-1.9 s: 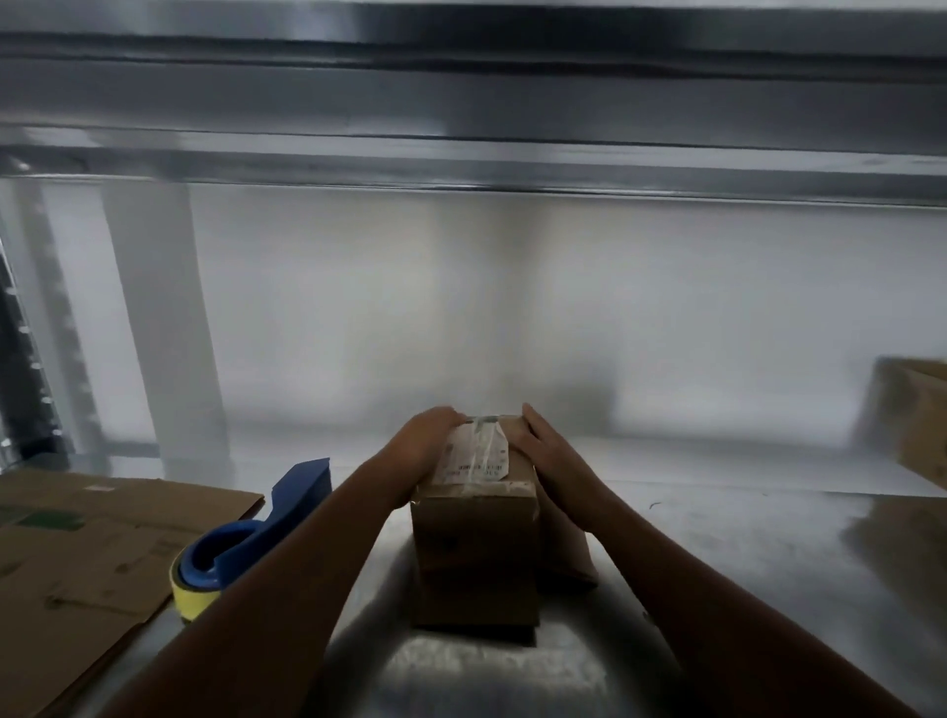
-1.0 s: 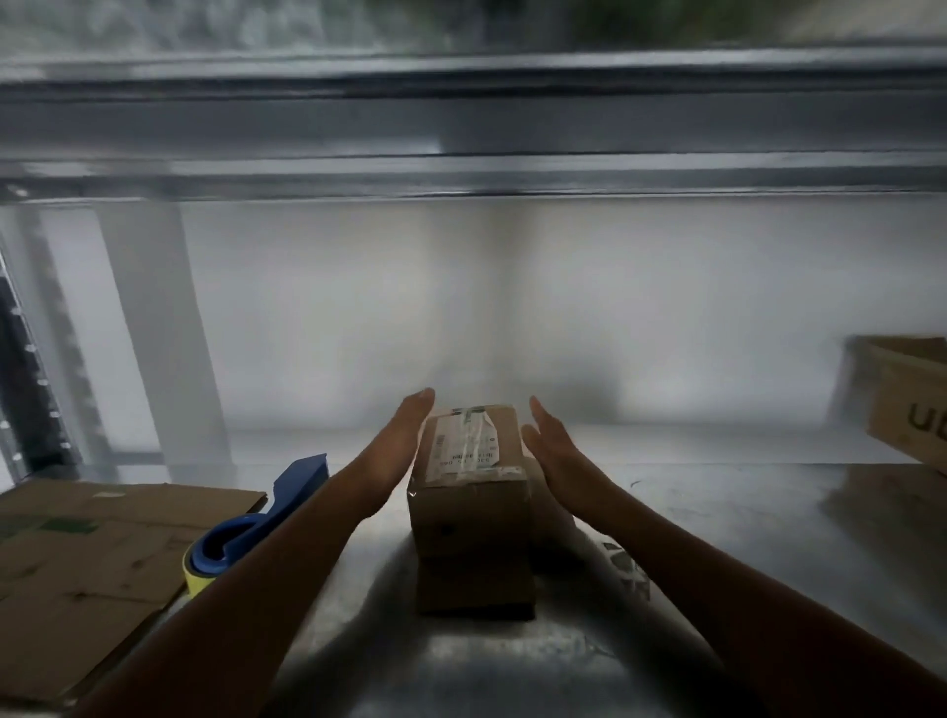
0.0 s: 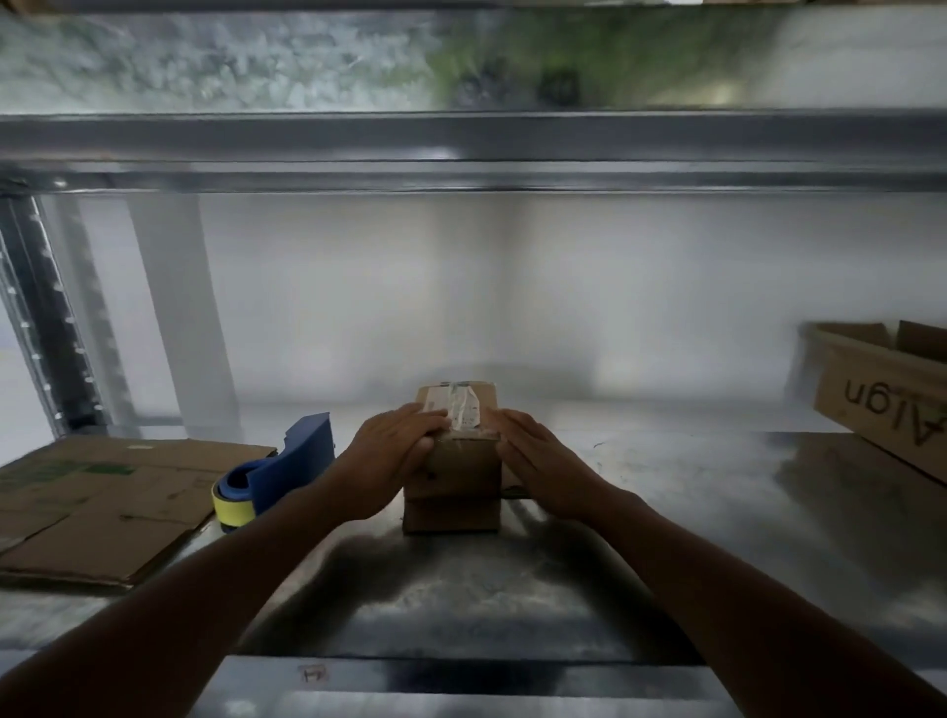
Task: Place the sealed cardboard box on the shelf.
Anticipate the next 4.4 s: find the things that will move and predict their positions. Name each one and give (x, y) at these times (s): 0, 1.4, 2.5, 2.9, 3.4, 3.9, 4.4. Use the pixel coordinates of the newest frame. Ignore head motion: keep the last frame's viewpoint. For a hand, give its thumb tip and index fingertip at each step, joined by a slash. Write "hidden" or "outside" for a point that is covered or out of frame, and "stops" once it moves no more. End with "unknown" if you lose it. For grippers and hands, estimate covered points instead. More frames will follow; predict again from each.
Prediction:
small brown cardboard box: (454, 456) (484, 442) (424, 457) (425, 456) (426, 452) (435, 446) (438, 456)
left hand: (429, 429)/(445, 426) (479, 383)/(474, 382) (406, 463)/(362, 417) (403, 469)/(377, 454) (399, 461)/(375, 418) (404, 465)/(384, 423) (407, 463)/(390, 422)
right hand: (501, 437)/(484, 410) (501, 425)/(479, 392) (434, 465)/(451, 416) (430, 477)/(462, 427) (473, 414)/(466, 415) (444, 409)/(453, 374) (442, 403)/(452, 394)

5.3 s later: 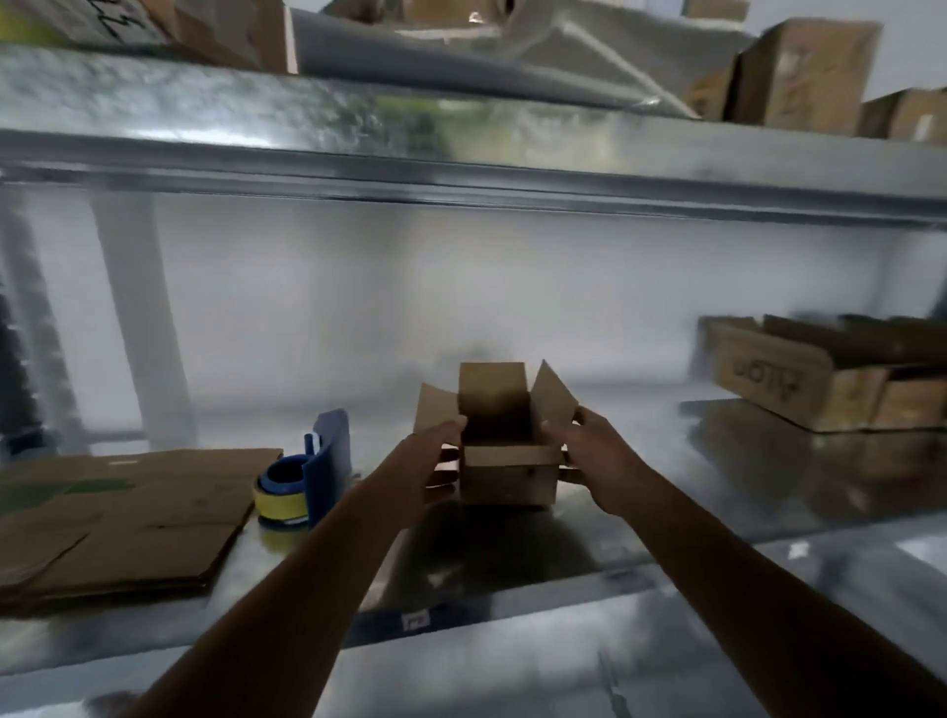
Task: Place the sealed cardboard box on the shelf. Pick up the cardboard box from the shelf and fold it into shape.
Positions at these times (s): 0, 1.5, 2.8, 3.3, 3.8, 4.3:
small brown cardboard box: (505, 447) (735, 394) (747, 388) stops
left hand: (466, 422)/(466, 436) (737, 377)/(718, 378) (686, 410)/(650, 392) (326, 664)/(220, 636) (13, 631)/outside outside
right hand: (545, 423)/(539, 413) (866, 374)/(856, 364) (726, 407)/(685, 386) (384, 623)/(323, 558) (121, 587)/(131, 540) (124, 535)/(149, 525)

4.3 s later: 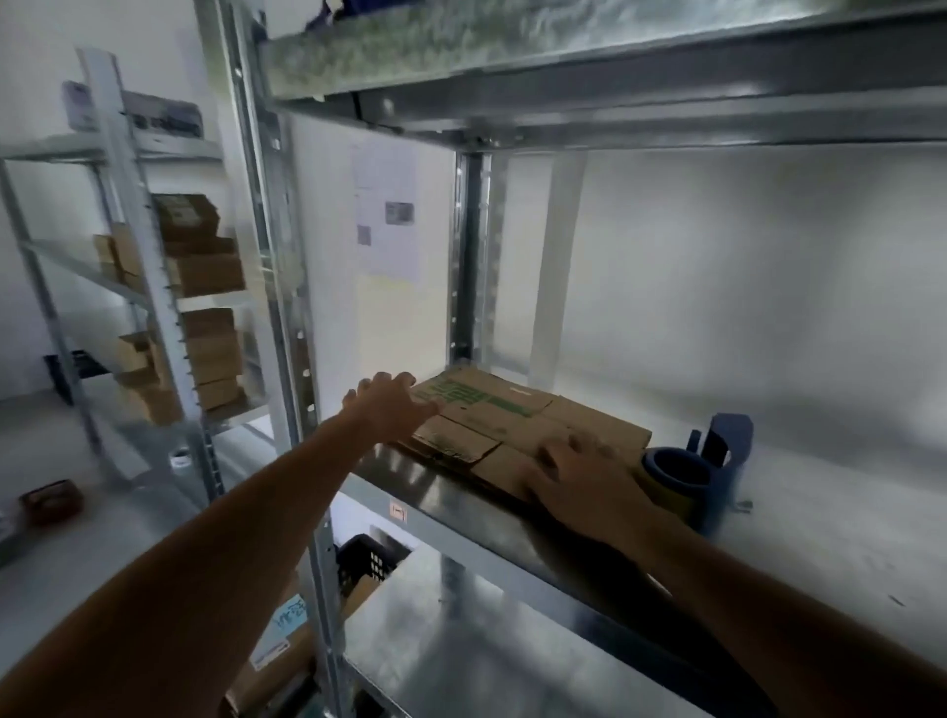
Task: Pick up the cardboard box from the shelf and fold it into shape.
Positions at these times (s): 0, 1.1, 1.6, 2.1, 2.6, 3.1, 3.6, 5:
cardboard box with green print: (511, 426) (493, 432) (488, 420) (487, 378) (608, 343) outside outside outside
left hand: (440, 402)/(407, 389) (453, 406)/(415, 392) (443, 378)/(424, 394) (428, 326)/(403, 334) (522, 301)/(519, 271) outside/(838, 305) outside/(820, 340) outside
right hand: (527, 461)/(538, 458) (556, 445)/(566, 422) (557, 428)/(566, 401) (592, 393)/(614, 371) (789, 346)/(839, 298) outside outside outside

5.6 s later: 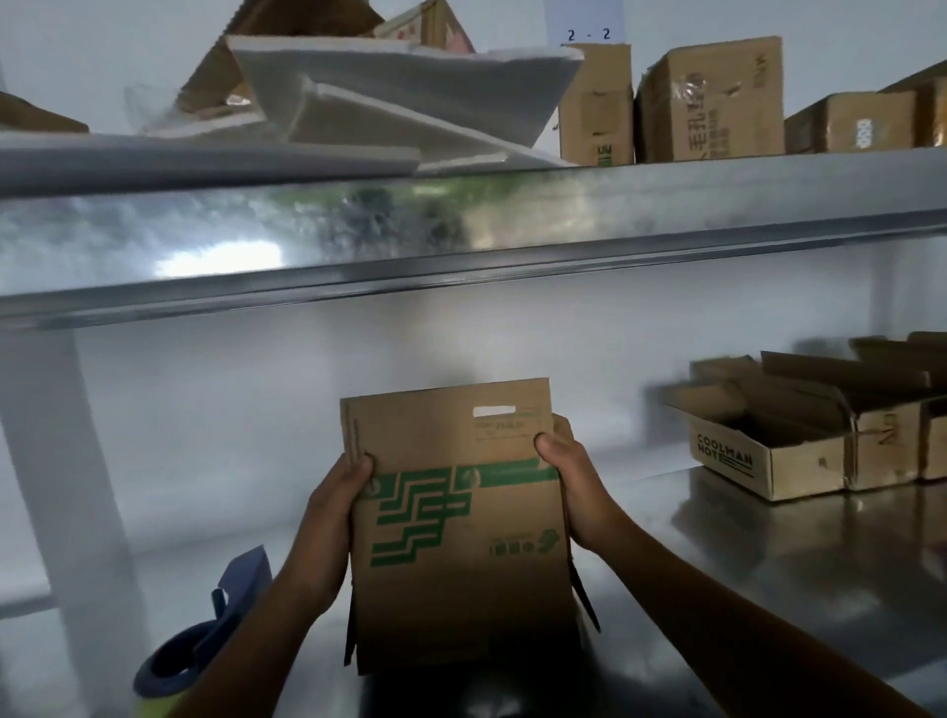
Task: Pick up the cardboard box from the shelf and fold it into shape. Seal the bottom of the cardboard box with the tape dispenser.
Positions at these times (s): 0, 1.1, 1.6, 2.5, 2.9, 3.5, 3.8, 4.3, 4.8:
cardboard box with green print: (462, 521) (459, 568) (458, 594) (452, 591) (442, 608) (450, 607) (456, 619) stops
blue tape dispenser: (204, 637) (204, 637) (204, 637) (204, 637) (232, 608) (348, 501) (403, 506) (421, 512) (425, 514)
left hand: (370, 458)/(390, 450) (384, 512)/(382, 433) (412, 527)/(412, 510) (320, 572)/(276, 547) (279, 616)/(238, 570) (360, 516)/(341, 442) (406, 518)/(399, 434) (415, 538)/(430, 464) (417, 545)/(434, 467)
right hand: (531, 439)/(511, 428) (512, 517)/(521, 434) (515, 514)/(489, 486) (465, 530)/(455, 510) (453, 542)/(445, 520) (459, 539)/(457, 531) (473, 513)/(471, 467) (494, 492)/(474, 460) (484, 495)/(473, 481)

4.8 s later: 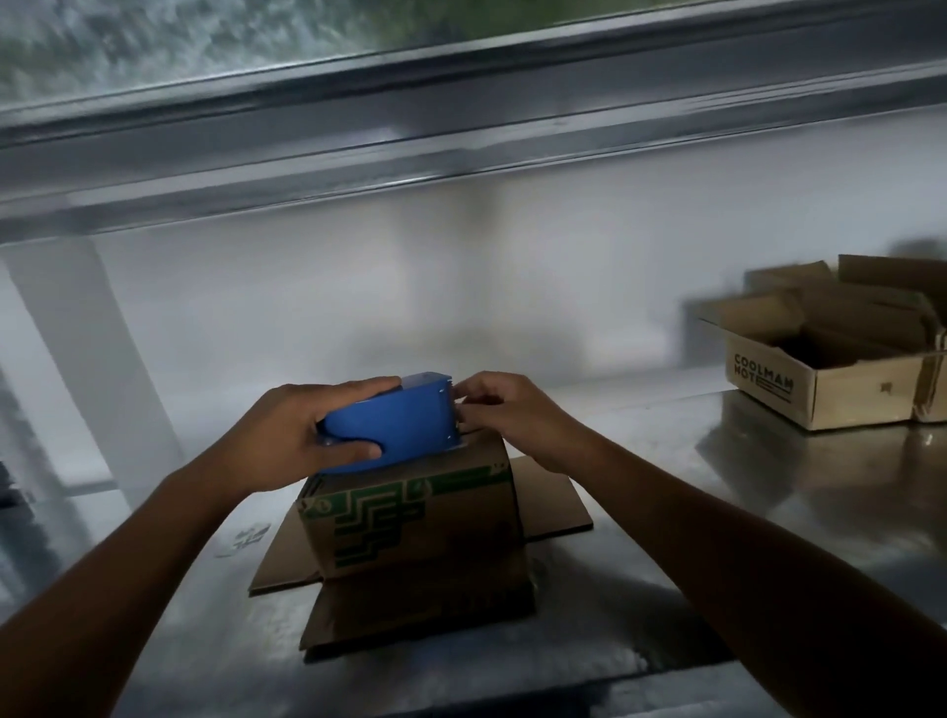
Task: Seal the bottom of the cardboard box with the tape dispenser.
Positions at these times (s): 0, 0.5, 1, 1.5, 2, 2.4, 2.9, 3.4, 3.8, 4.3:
blue tape dispenser: (385, 425) (388, 421) (388, 427) (391, 426) (393, 428) (394, 426) (391, 431) (387, 422) (377, 409) (270, 414)
left hand: (373, 455)/(393, 378) (395, 456)/(389, 373) (387, 453)/(395, 380) (391, 453)/(395, 381) (386, 455)/(394, 379) (389, 456)/(397, 381) (390, 452)/(399, 383) (391, 441)/(402, 375) (384, 413)/(396, 365) (279, 399)/(296, 378)
right hand: (459, 410)/(447, 395) (459, 405)/(451, 407) (514, 400)/(512, 403) (506, 416)/(505, 423) (509, 416)/(505, 428) (501, 425)/(498, 440) (503, 438)/(520, 411) (447, 462)/(458, 406) (448, 475)/(455, 409) (448, 476)/(456, 417)

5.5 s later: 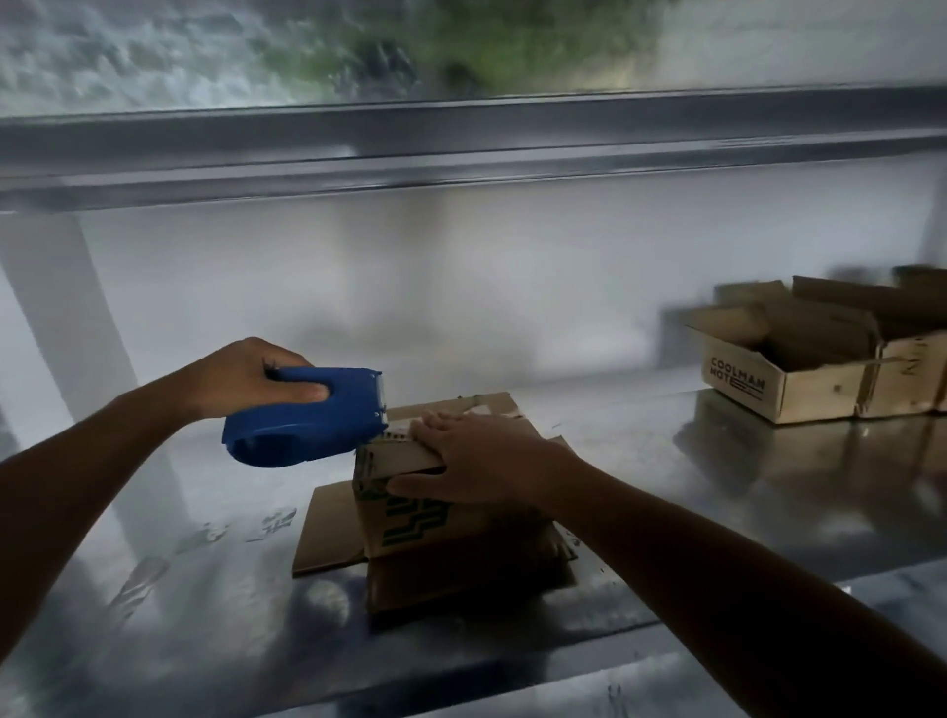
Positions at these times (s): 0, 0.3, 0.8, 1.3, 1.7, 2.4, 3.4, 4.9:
cardboard box with green print: (451, 500) (451, 498) (444, 505) (426, 513) (419, 503) (419, 498) (418, 508) (412, 500)
blue tape dispenser: (306, 416) (269, 429) (232, 447) (249, 482) (248, 480) (270, 461) (285, 457) (271, 441)
left hand: (320, 386)/(329, 390) (294, 403)/(296, 404) (254, 411)/(261, 421) (284, 450)/(267, 459) (280, 440)/(254, 458) (317, 430)/(260, 422) (317, 438)/(256, 433) (281, 425)/(275, 399)
right hand: (392, 480)/(410, 420) (394, 480)/(409, 419) (392, 478)/(409, 420) (333, 477)/(348, 431) (316, 493)/(350, 431) (335, 486)/(353, 434) (324, 492)/(349, 466) (383, 459)/(385, 400)

